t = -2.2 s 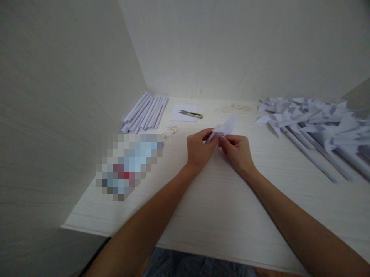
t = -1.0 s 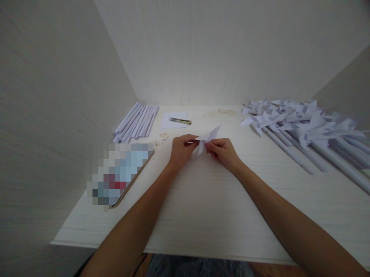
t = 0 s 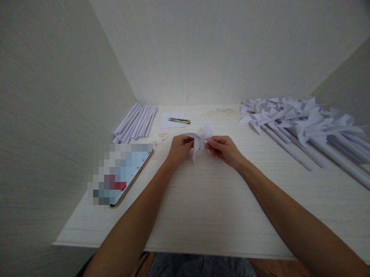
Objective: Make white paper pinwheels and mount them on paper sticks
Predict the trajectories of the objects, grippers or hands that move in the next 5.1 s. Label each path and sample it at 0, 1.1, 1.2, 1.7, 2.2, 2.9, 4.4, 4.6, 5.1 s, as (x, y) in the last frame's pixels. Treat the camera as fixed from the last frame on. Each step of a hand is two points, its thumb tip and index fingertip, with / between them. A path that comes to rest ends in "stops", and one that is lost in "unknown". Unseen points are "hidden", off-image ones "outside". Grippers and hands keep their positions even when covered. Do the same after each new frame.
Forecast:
white paper pinwheel head: (200, 141) (202, 143) (201, 142) (202, 140) (202, 141) (195, 133) (197, 135) (195, 133) (202, 137)
left hand: (198, 142)/(201, 141) (200, 147)/(204, 145) (200, 146)/(204, 144) (201, 144)/(203, 144) (200, 146)/(202, 149) (197, 139)/(196, 143) (199, 138)/(198, 138) (197, 135)/(195, 137) (200, 140)/(204, 145)
right hand: (207, 141)/(207, 149) (204, 146)/(207, 151) (204, 145)/(207, 151) (205, 143)/(207, 147) (206, 143)/(208, 148) (205, 142)/(212, 132) (206, 137)/(214, 130) (206, 138)/(207, 133) (208, 137)/(208, 134)

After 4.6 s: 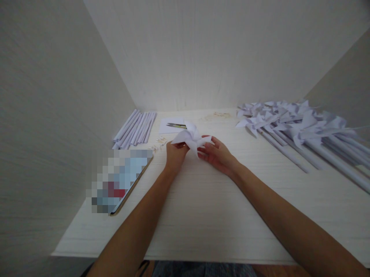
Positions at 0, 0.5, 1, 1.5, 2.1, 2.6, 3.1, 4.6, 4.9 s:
white paper pinwheel head: (193, 138) (200, 142) (201, 143) (202, 141) (209, 140) (207, 138) (214, 138) (236, 143) (240, 136)
rolled white paper stick: hidden hidden hidden hidden hidden hidden (158, 114) (194, 144) (215, 171)
left hand: (194, 141)/(193, 142) (198, 146)/(201, 150) (198, 146)/(204, 151) (198, 145)/(195, 133) (166, 123)/(167, 123) (155, 124)/(155, 124) (163, 107)/(160, 100) (190, 147)/(191, 142) (208, 168)/(215, 171)
right hand: (204, 144)/(204, 138) (206, 142)/(205, 140) (202, 145)/(204, 139) (203, 145)/(206, 139) (207, 142)/(208, 137) (206, 141)/(207, 136) (213, 141)/(213, 135) (236, 137)/(241, 134) (239, 135)/(244, 134)

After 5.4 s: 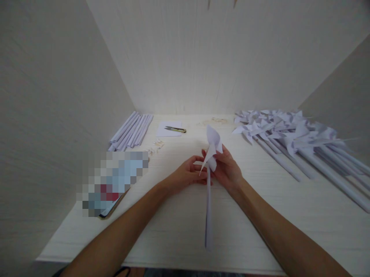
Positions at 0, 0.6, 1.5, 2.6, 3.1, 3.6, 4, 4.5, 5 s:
white paper pinwheel head: (212, 148) (221, 145) (224, 145) (223, 144) (222, 145) (221, 145) (220, 145) (218, 147) (215, 148)
rolled white paper stick: (209, 197) (207, 196) (202, 195) (199, 194) (198, 195) (195, 194) (197, 195) stops
left hand: (212, 176)/(208, 164) (212, 182)/(210, 169) (210, 181)/(213, 172) (207, 170)/(214, 170) (207, 172)/(212, 161) (205, 169)/(207, 152) (208, 170)/(204, 151) stops
right hand: (213, 153)/(215, 145) (220, 150)/(223, 145) (221, 150)/(222, 143) (221, 147)/(223, 143) (221, 146)/(222, 144) (218, 147)/(223, 145) (217, 147)/(221, 145) (216, 148)/(220, 147) (214, 149)/(217, 147)

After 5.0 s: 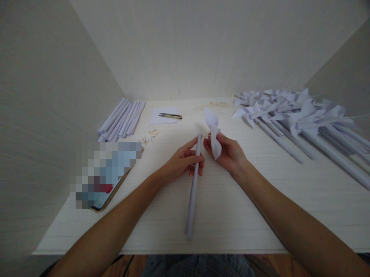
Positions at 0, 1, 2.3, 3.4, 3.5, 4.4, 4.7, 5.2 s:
white paper pinwheel head: (213, 132) (209, 134) (186, 120) (197, 123) (197, 123) (190, 121) (206, 128) (202, 129)
rolled white paper stick: (194, 184) (194, 184) (191, 170) (182, 171) (182, 171) (182, 170) (183, 166) (170, 162)
left hand: (204, 158)/(203, 135) (205, 160)/(205, 138) (192, 141)/(194, 134) (195, 141)/(201, 142) (195, 142)/(202, 142) (192, 139)/(193, 145) (191, 139)/(196, 139) (180, 137)/(176, 141)
right hand: (212, 134)/(215, 131) (208, 136)/(211, 133) (210, 131)/(210, 130) (229, 124)/(225, 117) (228, 125)/(225, 117) (200, 142)/(199, 146) (204, 142)/(205, 146) (224, 129)/(226, 130)

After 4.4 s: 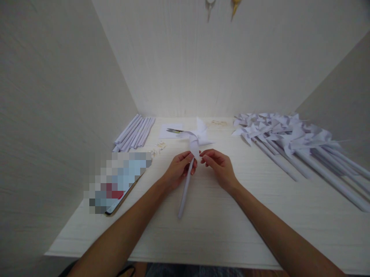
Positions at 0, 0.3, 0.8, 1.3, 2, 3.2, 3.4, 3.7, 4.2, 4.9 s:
white paper pinwheel head: (196, 138) (209, 145) (206, 145) (201, 146) (210, 142) (194, 147) (197, 149) stops
rolled white paper stick: (187, 180) (189, 177) (177, 173) (186, 169) stops
left hand: (197, 153)/(197, 159) (196, 154)/(200, 154) (187, 151)/(183, 154) (184, 153)/(181, 144) (184, 153)/(186, 148) (197, 156)/(194, 147) (197, 158)/(197, 149) stops
right hand: (204, 157)/(203, 160) (207, 157)/(208, 160) (225, 146)/(226, 147) (206, 155)/(200, 143) (216, 142)/(212, 140) (206, 155)/(209, 152) (199, 157)/(200, 161) (199, 158)/(200, 164) stops

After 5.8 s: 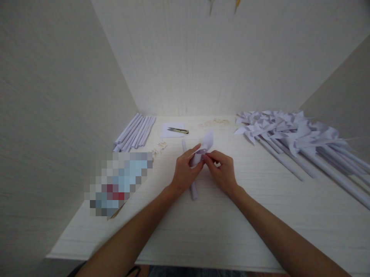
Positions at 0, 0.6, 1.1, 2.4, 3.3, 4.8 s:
white paper pinwheel head: (202, 149) (207, 153) (210, 155) (223, 148) (217, 150) (212, 150)
rolled white paper stick: (190, 171) (190, 171) (190, 171) (184, 177) (186, 182) (178, 183)
left hand: (204, 160)/(204, 147) (204, 159)/(208, 151) (204, 160)/(206, 159) (198, 153)/(201, 146) (204, 156)/(208, 147) (201, 160)/(207, 151)
right hand: (204, 157)/(202, 164) (203, 159)/(205, 150) (204, 160)/(205, 153) (220, 146)/(220, 144) (216, 147)/(217, 145) (210, 153)/(213, 147)

